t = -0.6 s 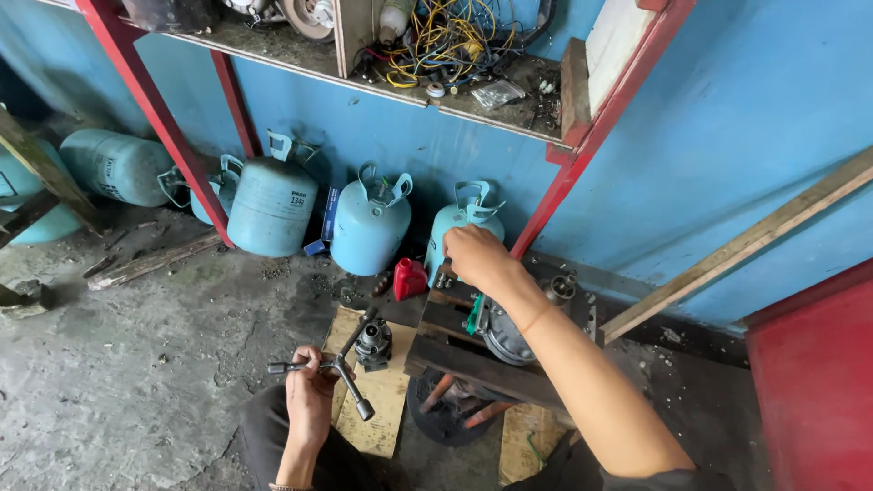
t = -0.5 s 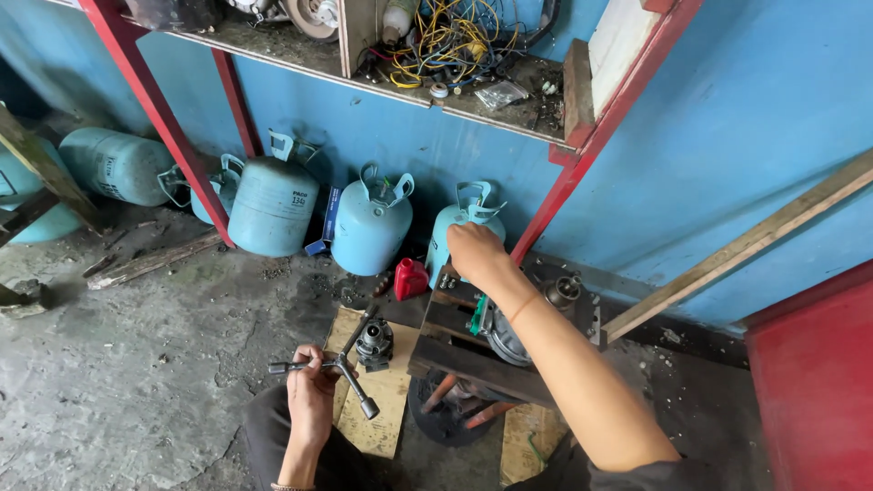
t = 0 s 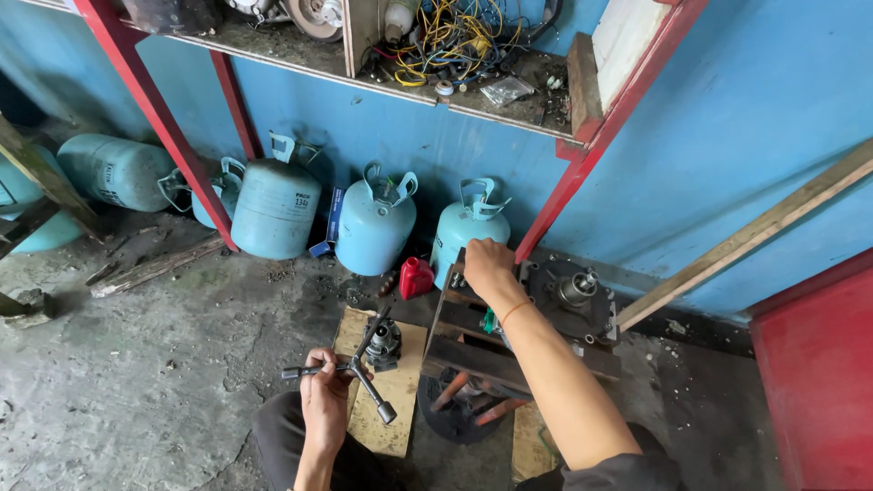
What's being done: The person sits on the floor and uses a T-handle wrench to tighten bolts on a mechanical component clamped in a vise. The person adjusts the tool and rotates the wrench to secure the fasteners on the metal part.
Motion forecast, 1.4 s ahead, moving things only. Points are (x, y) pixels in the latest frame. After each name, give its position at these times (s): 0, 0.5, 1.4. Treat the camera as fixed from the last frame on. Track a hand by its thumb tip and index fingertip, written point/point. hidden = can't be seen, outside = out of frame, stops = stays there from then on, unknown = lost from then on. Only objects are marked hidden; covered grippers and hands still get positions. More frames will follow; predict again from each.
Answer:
Y-shaped three-way socket wrench: (355, 364) (361, 362) (369, 336)
left hand: (329, 365)/(332, 362) (338, 364)/(341, 361) (346, 338)/(349, 333)

